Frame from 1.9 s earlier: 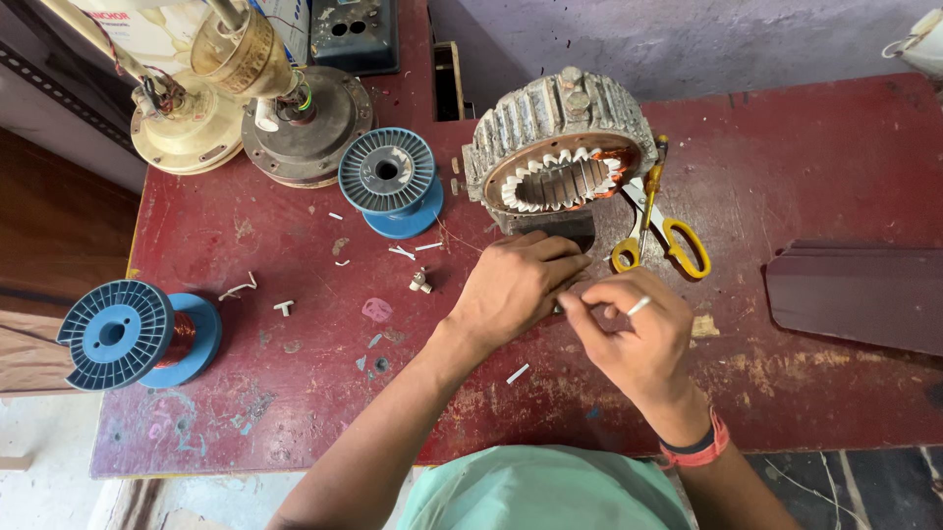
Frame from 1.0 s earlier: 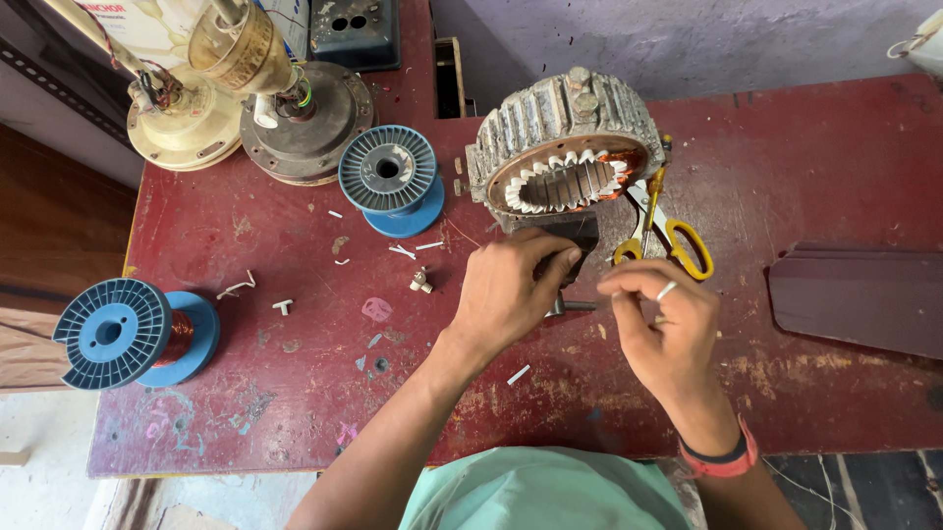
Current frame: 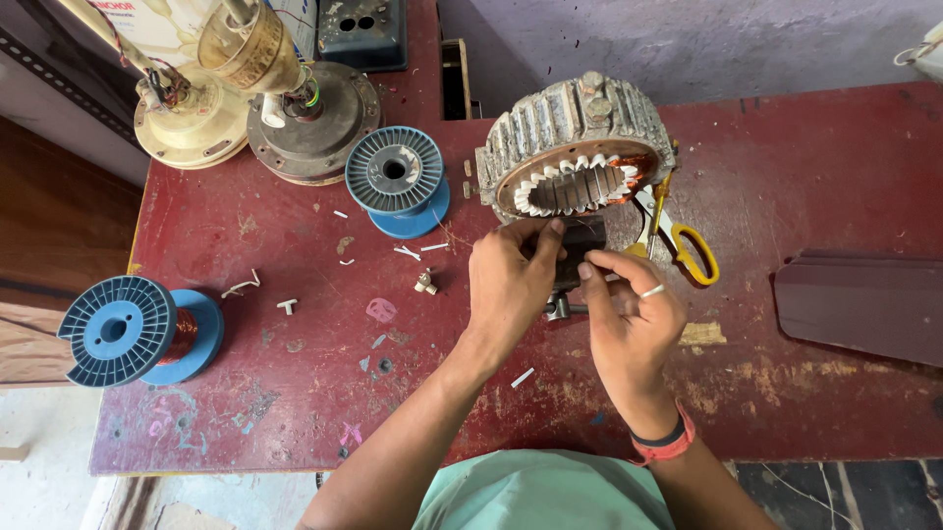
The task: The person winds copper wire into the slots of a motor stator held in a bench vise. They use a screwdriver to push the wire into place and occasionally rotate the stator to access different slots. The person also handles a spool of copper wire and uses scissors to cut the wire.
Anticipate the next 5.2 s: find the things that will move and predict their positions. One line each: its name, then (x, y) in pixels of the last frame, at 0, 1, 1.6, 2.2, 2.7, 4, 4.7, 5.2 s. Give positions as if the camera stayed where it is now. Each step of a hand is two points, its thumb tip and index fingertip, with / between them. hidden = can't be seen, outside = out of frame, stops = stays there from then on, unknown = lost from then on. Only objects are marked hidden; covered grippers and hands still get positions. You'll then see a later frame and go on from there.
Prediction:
thin copper wire strand: (578, 256) (577, 184) (574, 179) (589, 216) (558, 206) (581, 206) stops
left hand: (556, 222)/(555, 246) (449, 91)/(515, 134) (515, 94)/(542, 117) (500, 103)/(526, 127) (498, 125)/(529, 131) (517, 134)/(539, 132) (510, 130)/(534, 128) (496, 115)/(531, 122)
right hand: (587, 271)/(596, 256) (591, 221)/(585, 181) (590, 215)/(583, 172) (593, 250)/(577, 236) (557, 222)/(560, 208) (583, 229)/(587, 214) stops

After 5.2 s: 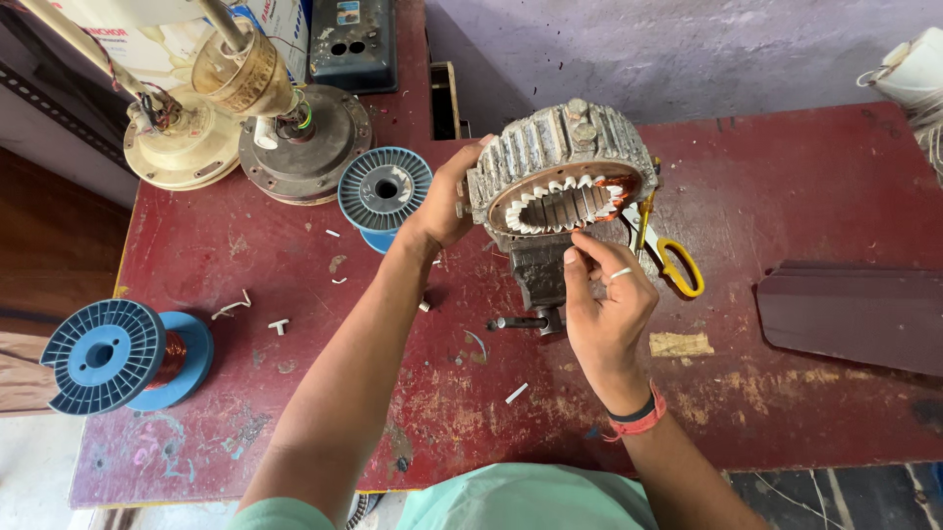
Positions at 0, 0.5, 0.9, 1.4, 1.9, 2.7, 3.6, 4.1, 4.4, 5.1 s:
thin copper wire strand: (575, 227) (577, 228) (579, 237) (584, 243) (582, 252) (578, 257) (564, 236) (566, 232) (571, 229) hidden
left hand: (484, 140)/(517, 147) (477, 153)/(514, 147) (474, 164)/(511, 162) (471, 174)/(504, 181) (496, 252)/(494, 181) (564, 242)/(548, 203) (557, 255)/(549, 209) (555, 253)/(550, 214) (551, 254)/(541, 204) (411, 239)/(414, 187)
right hand: (570, 254)/(574, 234) (572, 256)/(578, 239) (575, 266)/(582, 248) (576, 280)/(583, 261) (569, 290)/(576, 273) (565, 295)/(572, 276) (578, 246)/(579, 187) (581, 243)/(581, 185) (594, 244)/(602, 177) (515, 393)/(510, 368)

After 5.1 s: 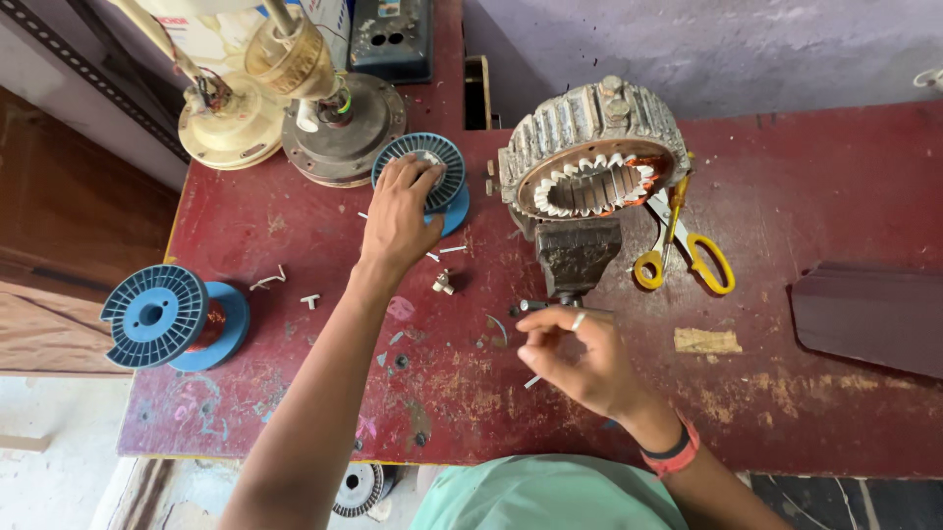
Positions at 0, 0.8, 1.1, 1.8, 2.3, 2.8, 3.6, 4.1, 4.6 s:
blue wire spool with grey-dusted top: (423, 183) (423, 302) (435, 304) (297, 295) (222, 261) (301, 260) stops
thin copper wire strand: hidden hidden hidden hidden hidden hidden (606, 219) (597, 220) (607, 247)
left hand: (439, 215)/(444, 164) (402, 314)/(419, 244) (347, 262)/(385, 235) (228, 255)/(250, 174) (227, 223)/(225, 191) (319, 263)/(290, 216) (538, 243)/(483, 136) (581, 227)/(570, 185) (580, 230)/(568, 189)
right hand: (528, 355)/(525, 333) (500, 388)/(506, 298) (513, 415)/(508, 263) (568, 352)/(570, 360) (712, 337)/(708, 338) (701, 366)/(697, 380) (646, 262)/(658, 254) (609, 227)/(613, 220) (618, 307)/(613, 302)

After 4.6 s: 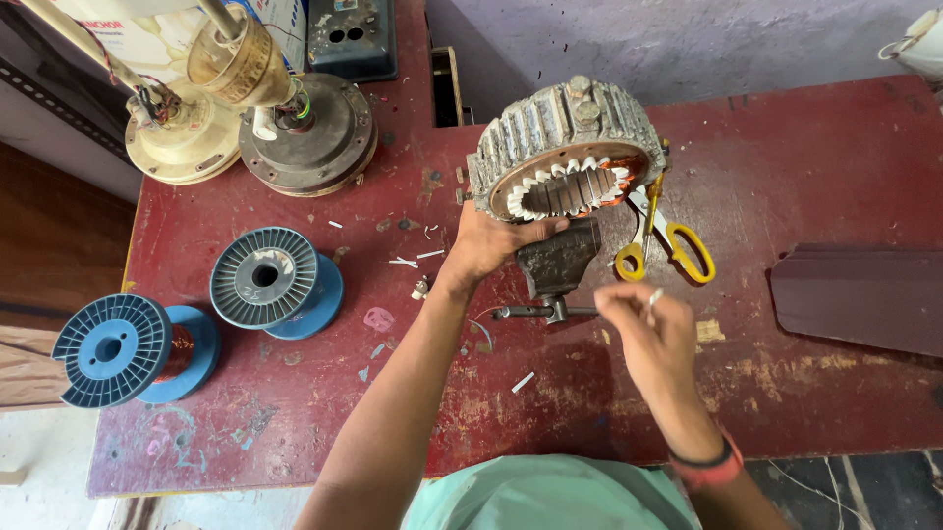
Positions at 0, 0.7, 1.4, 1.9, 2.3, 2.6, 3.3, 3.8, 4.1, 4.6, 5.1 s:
thin copper wire strand: (592, 243) (584, 220) (592, 243) (590, 234) (586, 265) (586, 303) (625, 295) (599, 226) (584, 206) (571, 193) (567, 204)
left hand: (564, 227)/(550, 184) (565, 228)/(553, 188) (561, 230)/(548, 180) (489, 243)/(483, 219) (574, 267)/(590, 235) (577, 270)/(592, 240) (580, 255)/(572, 242) (563, 243)/(554, 234) (447, 217)/(465, 211) (475, 93)/(540, 140) (492, 97)/(530, 131)
right hand: (607, 303)/(601, 299) (586, 240)/(593, 221) (629, 404)/(619, 389) (585, 254)/(598, 242) (578, 292)/(581, 289) (577, 341)/(584, 333) (658, 283)/(660, 266) (638, 229)/(623, 213) (613, 221)/(594, 202) (593, 219)/(578, 191) (579, 232)/(574, 207)

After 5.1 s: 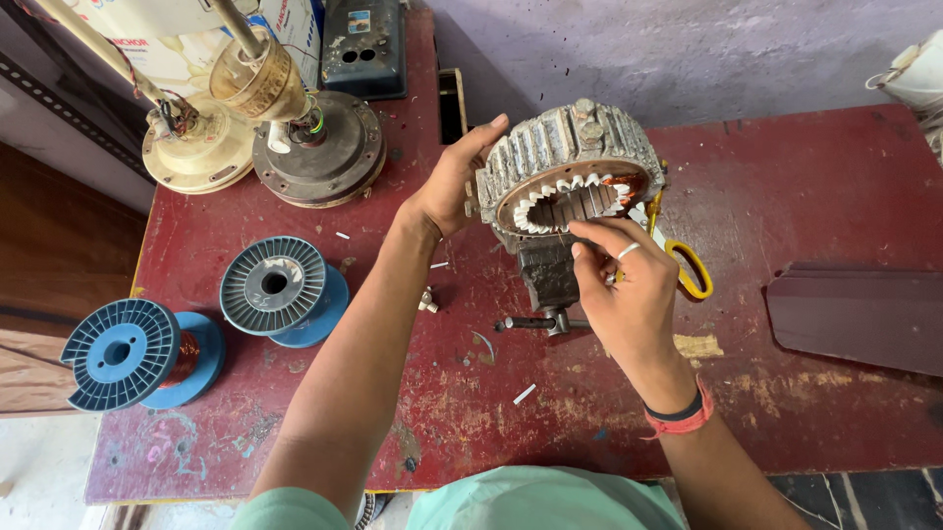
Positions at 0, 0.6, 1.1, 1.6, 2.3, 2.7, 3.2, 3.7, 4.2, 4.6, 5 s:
thin copper wire strand: (569, 219) (559, 230) (575, 225) (582, 222) (577, 226) (577, 225) (577, 228) (582, 227) (582, 233) (586, 249) (587, 275)
left hand: (498, 118)/(534, 150) (500, 120)/(538, 147) (503, 123)/(539, 146) (507, 127)/(542, 143) (519, 147)/(534, 162) (511, 151)/(521, 171) (514, 153)/(534, 165) (521, 159)/(538, 162) (538, 154)/(552, 143) (543, 169)/(560, 141) (542, 175)/(554, 142)
right hand: (579, 245)/(575, 222) (567, 251)/(558, 237) (582, 251)/(582, 231) (587, 248)/(591, 224) (580, 254)/(583, 229) (580, 253)/(582, 228) (579, 254)/(582, 228) (579, 258)/(585, 228) (576, 265)/(583, 238) (570, 287)/(577, 265) (571, 347)/(591, 329)

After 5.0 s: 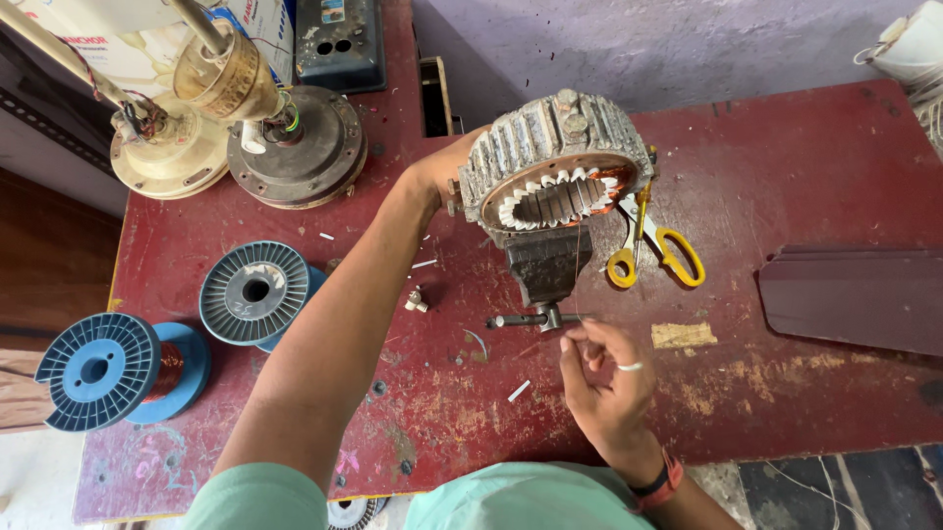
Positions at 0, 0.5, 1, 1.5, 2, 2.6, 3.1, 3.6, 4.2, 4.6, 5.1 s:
yellow-handled screwdriver: (644, 193) (644, 193) (644, 193) (644, 193) (644, 193) (644, 193) (644, 193) (651, 185) (730, 184) (679, 222) (640, 193)
thin copper wire strand: (576, 268) (573, 290) (544, 290) (541, 286) (550, 280) (556, 281) (567, 272) (562, 271) (562, 273) stops
left hand: (526, 166)/(538, 131) (524, 160)/(535, 133) (446, 191)/(478, 132) (538, 231)/(523, 188) (551, 238)/(545, 202) (551, 241)/(543, 199) (531, 255)/(501, 170) (530, 237)/(524, 184) (532, 240)/(526, 189) stops
right hand: (563, 343)/(581, 325) (560, 391)/(576, 377) (605, 287)/(666, 251) (556, 230)/(570, 172) (567, 244)/(566, 210) (571, 234)/(570, 175) (655, 225)/(656, 211) (640, 236)/(649, 225) (633, 258)/(651, 250) (585, 240)/(593, 234) (567, 226)/(581, 219)

